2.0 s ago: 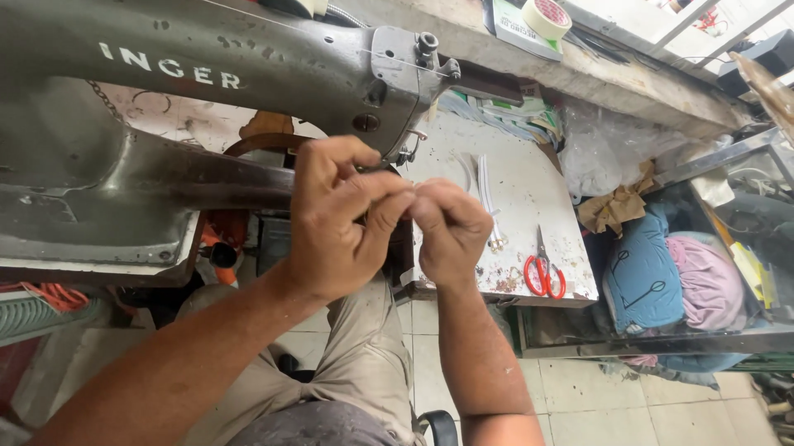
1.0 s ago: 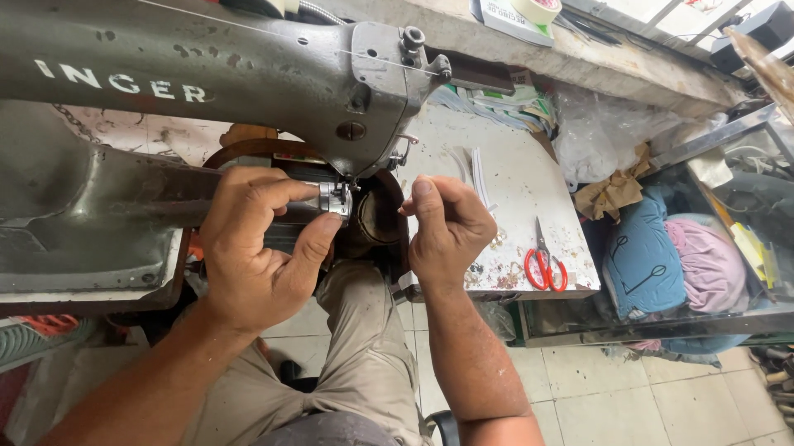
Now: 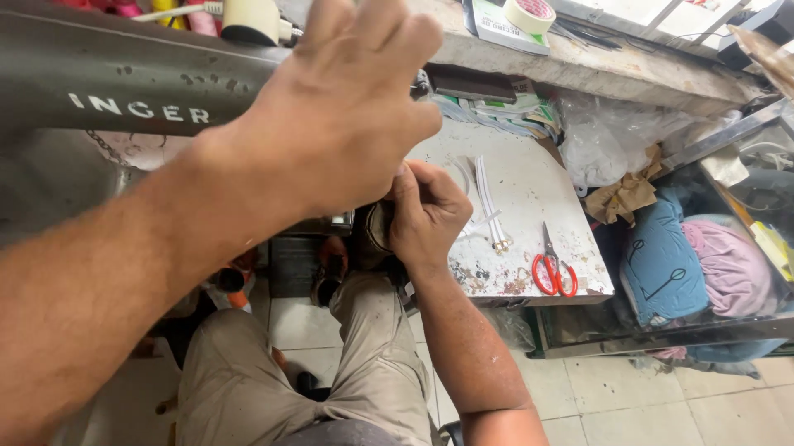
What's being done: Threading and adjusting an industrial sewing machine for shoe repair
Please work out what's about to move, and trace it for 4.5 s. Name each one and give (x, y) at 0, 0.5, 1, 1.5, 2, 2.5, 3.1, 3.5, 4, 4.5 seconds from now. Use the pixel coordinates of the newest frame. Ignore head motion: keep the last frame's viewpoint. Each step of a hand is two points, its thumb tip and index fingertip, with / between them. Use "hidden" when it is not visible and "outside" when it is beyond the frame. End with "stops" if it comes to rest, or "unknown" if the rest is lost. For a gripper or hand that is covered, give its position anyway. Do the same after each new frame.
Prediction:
white sewing thread: hidden hidden hidden (393, 147) (389, 152) (389, 151) (402, 172) (385, 182) (366, 193) (348, 216)
left hand: (391, 142)/(389, 139) (386, 159)/(408, 137) (423, 135)/(457, 100) (356, 137)/(367, 145) (385, 172)/(382, 158) (381, 166)/(385, 173) (385, 161)/(387, 181) (371, 162)/(356, 197) (309, 293)/(304, 306) (283, 275)/(323, 262)
right hand: (402, 165)/(396, 171) (398, 170)/(388, 179) (408, 146)/(407, 149) (398, 146)/(395, 151) (400, 143)/(396, 143) (402, 145)/(399, 135) (425, 179)/(421, 161) (363, 256)/(374, 236) (360, 219)/(343, 240) (315, 266)/(318, 277)

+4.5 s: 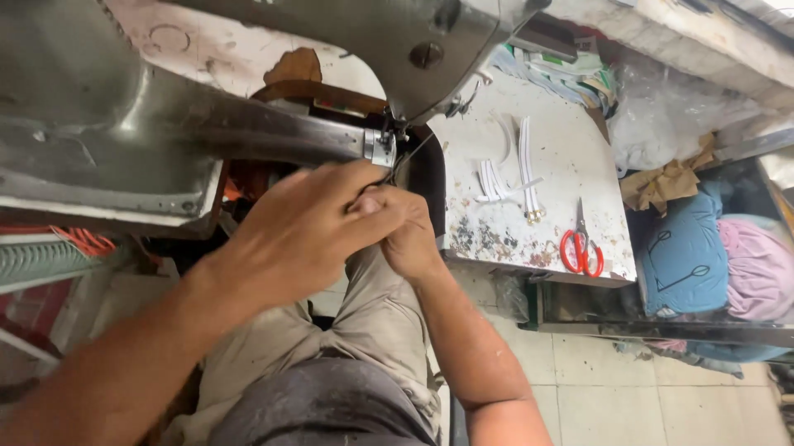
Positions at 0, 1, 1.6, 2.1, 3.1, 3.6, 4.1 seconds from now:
white sewing thread: (407, 156) (380, 189) (393, 156) (366, 159) stops
cream gooseneck work lamp: hidden hidden hidden outside (529, 86) stops
left hand: (335, 209)/(380, 201) (383, 151)/(374, 120) (380, 217)/(406, 207) (379, 206)/(335, 216) (378, 203)/(343, 222) (379, 202)/(333, 219) (372, 200)/(336, 216)
right hand: (364, 205)/(365, 218) (357, 222)/(356, 240) (362, 259)/(371, 276) (506, 16)/outside (509, 136)/outside outside outside

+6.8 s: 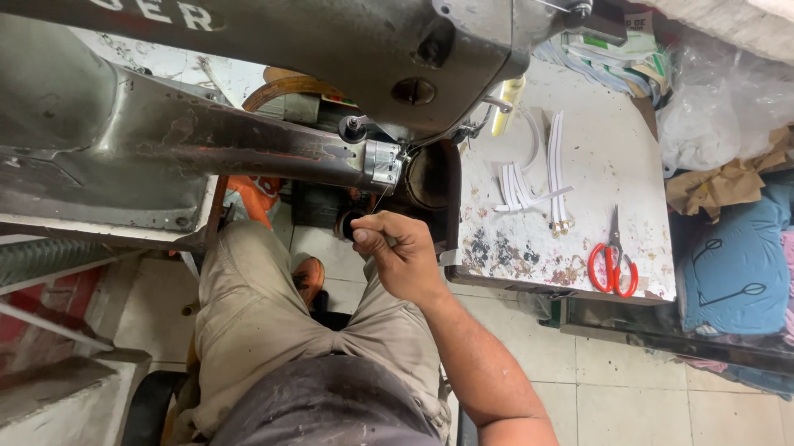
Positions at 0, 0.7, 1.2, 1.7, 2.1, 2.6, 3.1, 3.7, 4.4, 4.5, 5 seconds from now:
white sewing thread: (380, 199) (364, 200) (373, 204) (390, 223) (359, 173) (406, 146) (412, 137) (414, 138) (408, 141) (419, 147) (430, 178)
right hand: (356, 232)/(349, 228) (340, 235)/(336, 237) (345, 260)/(337, 257) (420, 231)/(420, 226) (449, 235)/(451, 230) (450, 240)/(450, 235) (446, 241)/(448, 236) (440, 238)/(443, 231) (420, 144)/(442, 156) (437, 155)/(461, 166) (519, 210)/(539, 221)

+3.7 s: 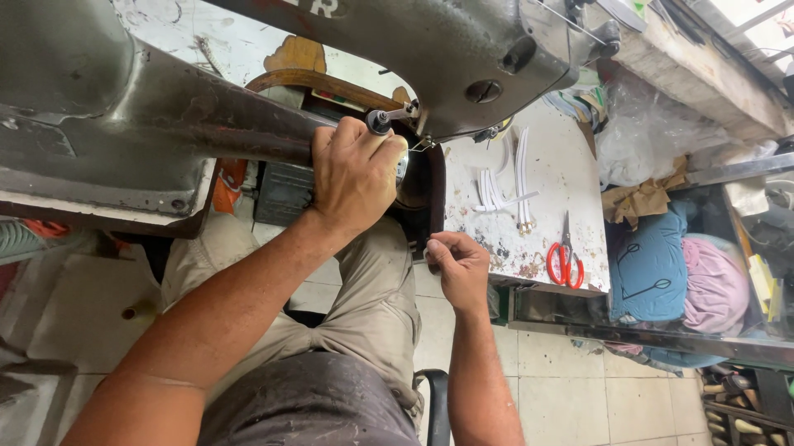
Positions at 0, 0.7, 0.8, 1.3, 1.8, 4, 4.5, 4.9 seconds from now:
white sewing thread: (417, 146) (416, 149) (425, 155) (429, 183) (407, 170) hidden hidden hidden
small dark tool drawer: hidden hidden hidden hidden hidden (574, 324) (549, 317) (549, 317)
yellow and black screwdriver: hidden hidden hidden hidden hidden (538, 332) (538, 332) (563, 343)
left hand: (393, 146)/(397, 151) (398, 146)/(400, 152) (398, 148)/(401, 152) (411, 150)/(405, 154) (390, 162)/(384, 160) unknown
right hand: (430, 240)/(432, 234) (426, 153)/(446, 165) (439, 163)/(461, 175) (510, 216)/(529, 226) (448, 184)/(455, 205) (569, 350)/(569, 353) (560, 344)/(558, 334) (545, 342)/(548, 337)

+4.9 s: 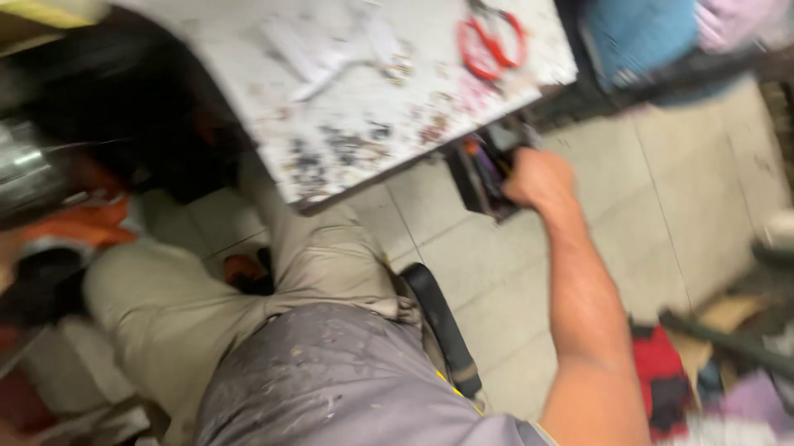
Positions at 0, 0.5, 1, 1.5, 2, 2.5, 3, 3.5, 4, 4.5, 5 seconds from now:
yellow and black screwdriver: (534, 177) (582, 187) (286, 155) (274, 151) (266, 149) (266, 144) (229, 136) (238, 136) (234, 115) (218, 86) (219, 88)
right hand: (512, 187)/(517, 175) (623, 217)/(607, 202) (338, 138)/(313, 134) (314, 122)/(292, 130) (293, 121)/(274, 135) (274, 128)/(265, 143) (249, 136)/(218, 131) (267, 111)/(256, 97) (264, 99)/(262, 82) (241, 42)/(243, 52) (244, 22)/(243, 58)

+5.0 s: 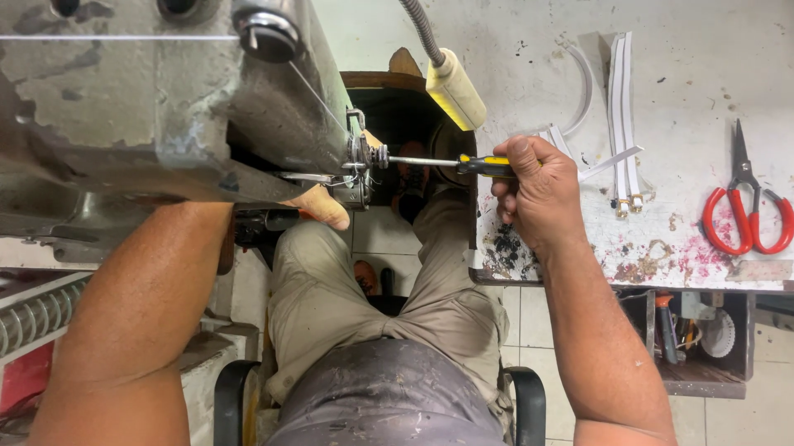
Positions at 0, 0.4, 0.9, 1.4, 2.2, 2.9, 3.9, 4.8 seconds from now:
yellow and black screwdriver: (466, 164) (465, 163) (467, 161) (469, 155) (467, 150) (461, 153) (457, 162) (546, 126)
left hand: (341, 200)/(321, 172) (343, 205)/(324, 181) (344, 208)/(327, 188) (346, 205)/(330, 189) (341, 210)/(327, 201) (336, 212)/(323, 208) (355, 213)/(339, 213) (337, 211)/(344, 177)
right hand: (520, 133)/(499, 152) (522, 129)/(497, 152) (518, 126)/(495, 154) (507, 142)/(505, 124) (489, 141)/(491, 139) (484, 161)/(494, 150) (483, 166)/(493, 150) (365, 215)/(376, 174)

